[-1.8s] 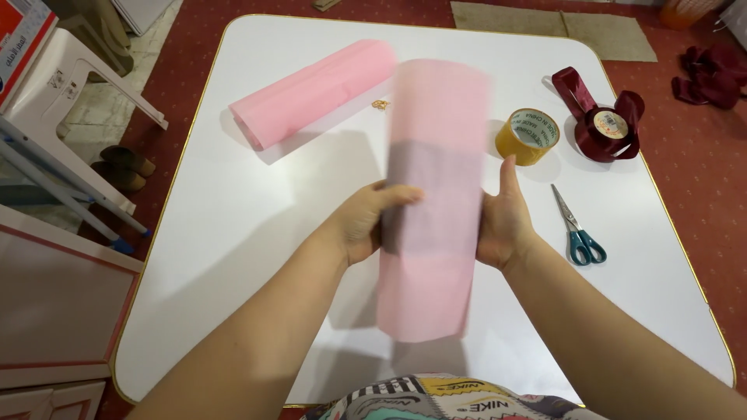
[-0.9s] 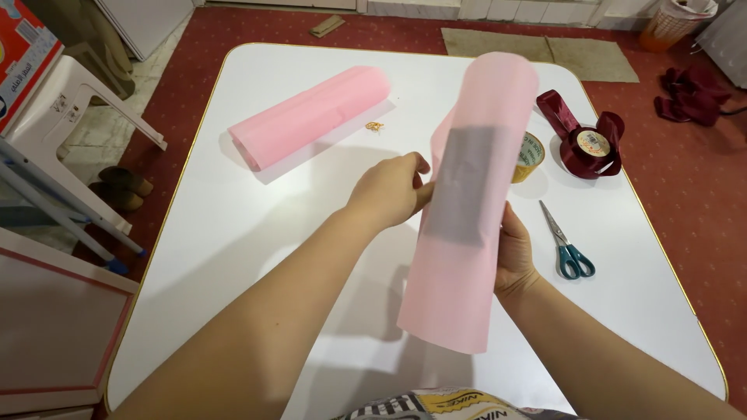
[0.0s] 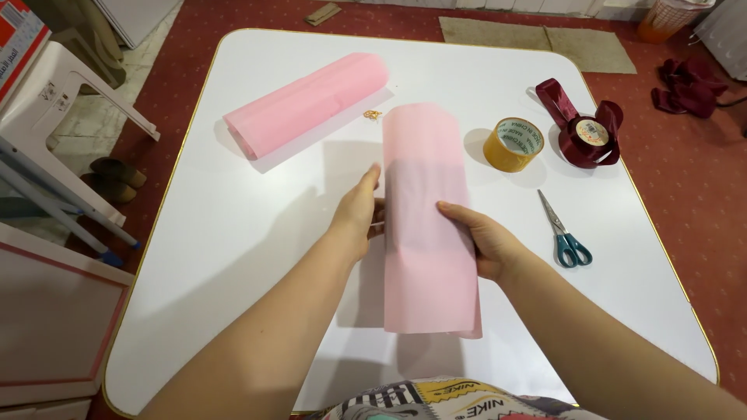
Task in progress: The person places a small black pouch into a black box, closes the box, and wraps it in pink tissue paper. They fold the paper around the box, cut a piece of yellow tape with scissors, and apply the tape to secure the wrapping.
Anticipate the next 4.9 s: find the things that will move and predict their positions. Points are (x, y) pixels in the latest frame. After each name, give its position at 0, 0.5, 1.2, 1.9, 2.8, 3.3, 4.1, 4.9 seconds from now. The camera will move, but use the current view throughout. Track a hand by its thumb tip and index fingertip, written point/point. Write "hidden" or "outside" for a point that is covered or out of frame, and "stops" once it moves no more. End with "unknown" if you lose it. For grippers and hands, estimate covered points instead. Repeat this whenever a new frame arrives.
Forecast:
black box wrapped in pink tissue paper: (427, 216) (420, 223) (420, 220) (410, 229) (411, 231) (411, 231) (453, 244) (453, 244)
yellow tape roll: (512, 144) (512, 144) (512, 144) (512, 144) (512, 144) (512, 144) (528, 131) (746, 186)
left hand: (379, 173)/(387, 186) (405, 182)/(384, 186) (400, 172)/(396, 182) (431, 211)/(418, 176) (397, 192)/(375, 172) (394, 189)/(358, 184) (481, 157)/(478, 147) (625, 196)/(610, 175)
right hand: (441, 204)/(425, 212) (431, 213)/(425, 215) (447, 184)/(426, 197) (429, 186)/(409, 197) (438, 209)/(446, 200) (468, 201)/(472, 192) (547, 189)/(538, 183) (661, 173)/(652, 170)

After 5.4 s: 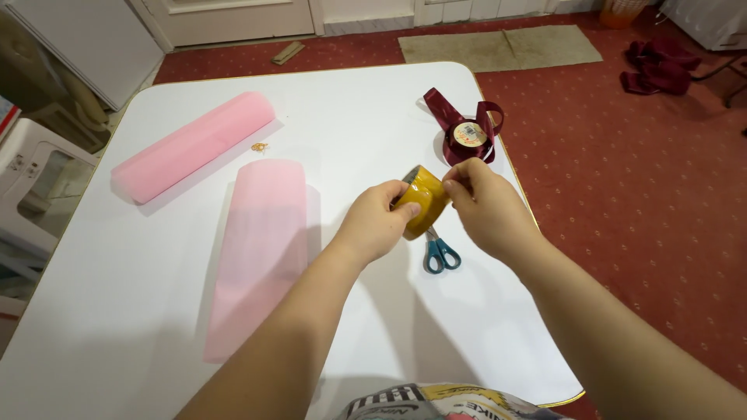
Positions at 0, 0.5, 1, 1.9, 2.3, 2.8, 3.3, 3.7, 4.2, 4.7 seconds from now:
yellow tape roll: (421, 202) (495, 223) (506, 213) (482, 208) (434, 206) (418, 197) (416, 201) (427, 200) (426, 246) (383, 200)
teal-handled scissors: (437, 243) (437, 243) (437, 243) (435, 243) (386, 258) (429, 290) (438, 280) (439, 288) (439, 288) (442, 282)
left hand: (416, 205)/(416, 196) (448, 199)/(438, 204) (523, 239)/(496, 236) (420, 266)/(415, 252) (373, 283)/(366, 278) (441, 305)/(436, 300) (427, 306)/(427, 293) (436, 208)/(427, 161) (432, 206)/(425, 203) (366, 171)/(372, 173)
right hand: (449, 185)/(451, 183) (518, 201)/(521, 198) (544, 192)/(546, 191) (516, 166)/(513, 173) (484, 174)/(476, 179) (471, 175)/(460, 179) (457, 180)/(450, 184) (447, 186)/(444, 189) (439, 190)/(442, 155) (423, 314)/(437, 307)

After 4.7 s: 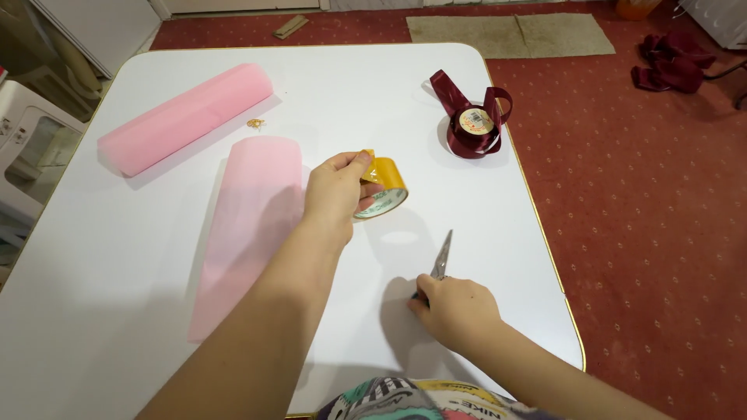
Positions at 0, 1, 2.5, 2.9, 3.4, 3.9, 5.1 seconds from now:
yellow tape roll: (382, 188) (424, 199) (445, 202) (438, 204) (443, 203) (436, 202) (442, 211)
teal-handled scissors: (438, 274) (496, 274) (438, 247) (447, 260) (504, 264) (426, 267) (447, 251)
left hand: (366, 156)/(372, 158) (388, 186)/(392, 187) (407, 186)/(413, 189) (396, 185)/(402, 187) (403, 183)/(405, 186) (388, 199)/(392, 191) (414, 182)/(420, 183)
right hand: (417, 305)/(432, 299) (508, 297)/(506, 286) (432, 263)/(427, 255) (413, 281)/(427, 270) (498, 284)/(509, 263) (447, 276)/(437, 271) (472, 260)/(432, 276)

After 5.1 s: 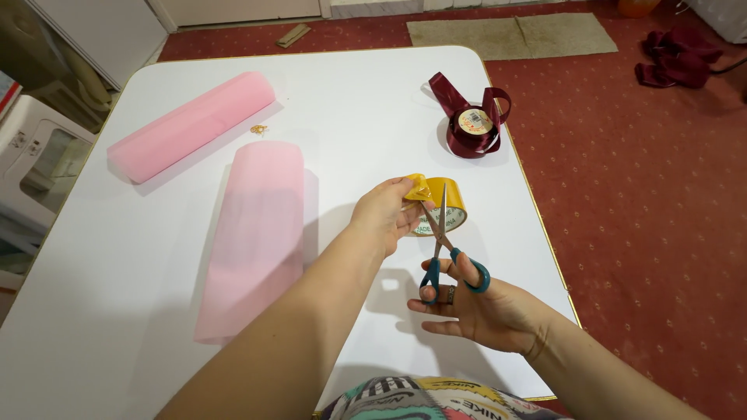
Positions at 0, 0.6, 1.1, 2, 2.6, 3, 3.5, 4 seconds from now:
teal-handled scissors: (444, 245) (437, 235) (423, 228) (432, 227) (436, 227) (435, 228) (436, 228) (448, 217)
left hand: (410, 178)/(417, 180) (411, 185)/(417, 183) (408, 196)/(410, 195) (411, 194)/(416, 187) (418, 196)/(424, 190) (415, 198)/(421, 188) (419, 201)/(425, 191) (410, 198)/(391, 173)
right hand: (467, 253)/(429, 270) (454, 235)/(422, 257) (436, 228)/(414, 250) (448, 225)/(425, 254) (454, 223)/(426, 251) (445, 227)/(425, 251) (445, 228)/(428, 247) (476, 204)/(436, 236)

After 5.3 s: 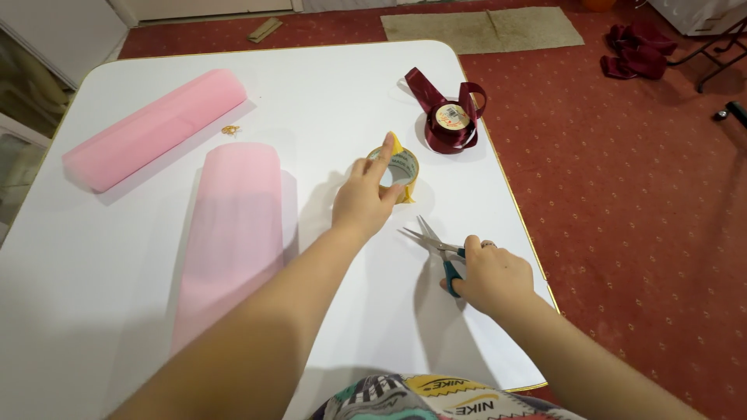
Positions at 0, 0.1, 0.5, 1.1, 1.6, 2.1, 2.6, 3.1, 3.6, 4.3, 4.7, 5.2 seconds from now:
black box wrapped in pink tissue paper: (233, 239) (233, 239) (233, 239) (233, 239) (233, 239) (243, 238) (227, 225) (235, 217) (239, 215) (257, 232) (245, 235) (245, 238)
teal-handled scissors: (446, 250) (445, 250) (441, 248) (412, 252) (378, 256) stops
small piece of yellow tape: (396, 144) (384, 149) (345, 206) (257, 232) (173, 219) (167, 203) (156, 153) (173, 136) (147, 165) (174, 187) (171, 192) (173, 183)
left hand: (395, 189)/(389, 136) (396, 182)/(382, 142) (344, 203)/(350, 202) (263, 238)/(279, 228) (166, 227)/(179, 222) (212, 228)/(172, 214) (220, 219)/(156, 164) (226, 209)/(164, 147) (206, 198)/(153, 175) (213, 221)/(173, 194) (208, 225)/(168, 200) (200, 221)/(164, 186)
right hand: (443, 287)/(475, 262) (441, 285)/(472, 262) (439, 288)/(463, 261) (273, 229)/(280, 211) (212, 234)/(227, 197) (277, 216)/(287, 228) (262, 194)/(257, 210) (281, 185)/(258, 194) (289, 190)/(262, 189) (272, 215)/(303, 203) (225, 245)/(219, 230) (217, 264)/(228, 242)

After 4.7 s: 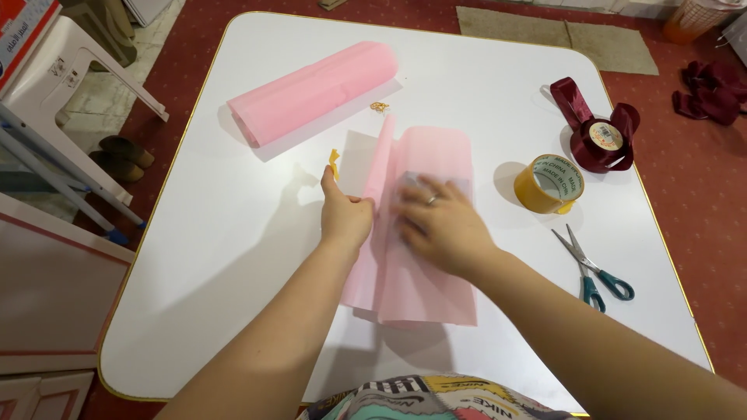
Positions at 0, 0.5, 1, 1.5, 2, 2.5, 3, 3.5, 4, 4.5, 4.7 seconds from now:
black box wrapped in pink tissue paper: (423, 223) (425, 226) (458, 225) (465, 226) (438, 224) (455, 228) (449, 228) (448, 238) (454, 236) stops
small piece of yellow tape: (334, 163) (337, 154) (464, 74) (353, 26) (267, 103) (398, 160) (383, 173) (408, 174) (418, 177) (438, 195) (442, 201)
left hand: (369, 204)/(324, 170) (359, 198)/(324, 155) (482, 152)/(451, 79) (387, 109)/(349, 36) (275, 168)/(250, 108) (425, 218)/(384, 166) (413, 227)/(373, 180) (427, 229)/(393, 176) (421, 191)/(417, 183) (432, 194)/(442, 204) (441, 197)/(445, 211)
right hand: (406, 230)/(397, 213) (400, 249)/(403, 227) (459, 208)/(478, 180) (486, 228)/(519, 192) (450, 232)/(441, 199) (452, 232)/(437, 197) (432, 222)/(435, 207) (435, 214)/(436, 199) (440, 211)/(443, 200) (440, 217)/(446, 189) (436, 220)/(444, 184)

